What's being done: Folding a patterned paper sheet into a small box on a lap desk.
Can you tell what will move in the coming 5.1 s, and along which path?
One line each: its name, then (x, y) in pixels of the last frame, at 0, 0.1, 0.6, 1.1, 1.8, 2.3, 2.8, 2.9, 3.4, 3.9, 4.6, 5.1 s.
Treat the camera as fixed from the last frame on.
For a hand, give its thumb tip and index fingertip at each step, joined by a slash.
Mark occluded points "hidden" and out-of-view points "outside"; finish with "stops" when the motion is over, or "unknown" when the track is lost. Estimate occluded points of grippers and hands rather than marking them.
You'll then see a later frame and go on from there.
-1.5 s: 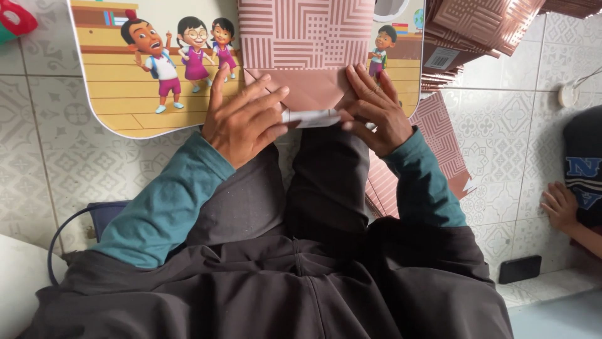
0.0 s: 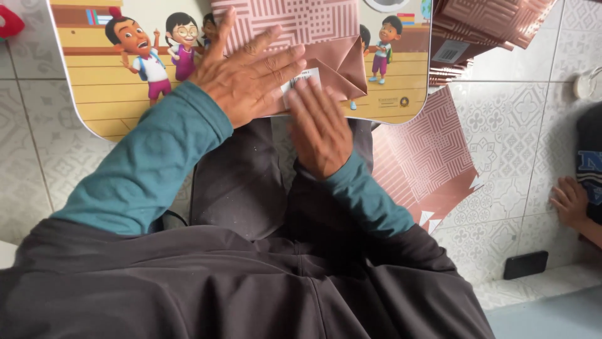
folded rose-gold patterned paper bag: (292, 51) (295, 47) (294, 62) (289, 54) (289, 47) (281, 38) (294, 26) (290, 24) (355, 45) (530, 34) outside outside
left hand: (281, 90)/(302, 61) (279, 88)/(303, 60) (273, 94)/(299, 67) (273, 90)/(299, 67) (291, 79)/(305, 59) (313, 95)/(325, 56) (340, 111)/(332, 57) (347, 116)/(330, 54) (261, 81)/(249, 50) (471, 23)/outside outside (422, 3)/outside
right hand: (288, 119)/(290, 89) (279, 125)/(276, 100) (272, 118)/(265, 109) (343, 106)/(342, 89) (356, 114)/(357, 89) (330, 70)/(352, 34) (365, 98)/(387, 66) (367, 96)/(398, 54) (342, 113)/(358, 79) (574, 56)/(578, 45) outside outside

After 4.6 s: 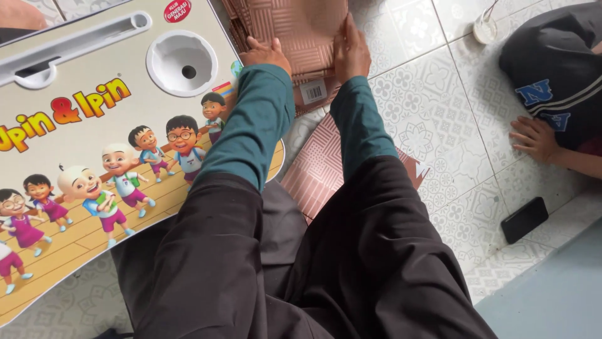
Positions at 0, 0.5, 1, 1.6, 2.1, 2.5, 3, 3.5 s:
flat rose-gold patterned paper sheet: (322, 165) (322, 165) (322, 165) (341, 177) (342, 180) (345, 180) (348, 176) (349, 184)
left hand: (277, 54)/(271, 35) (276, 80)/(272, 28) (314, 189)/(309, 158) (296, 206)/(282, 186) (297, 208)/(287, 195) (291, 199)/(286, 193) (290, 194)/(288, 193) (304, 200)/(299, 190)
right hand: (340, 38)/(350, 13) (339, 33)/(353, 11) (363, 177)/(381, 162) (375, 241)/(395, 237) (381, 235)/(394, 229) (385, 232)/(395, 230) (398, 232)/(395, 231) (399, 235)/(396, 236)

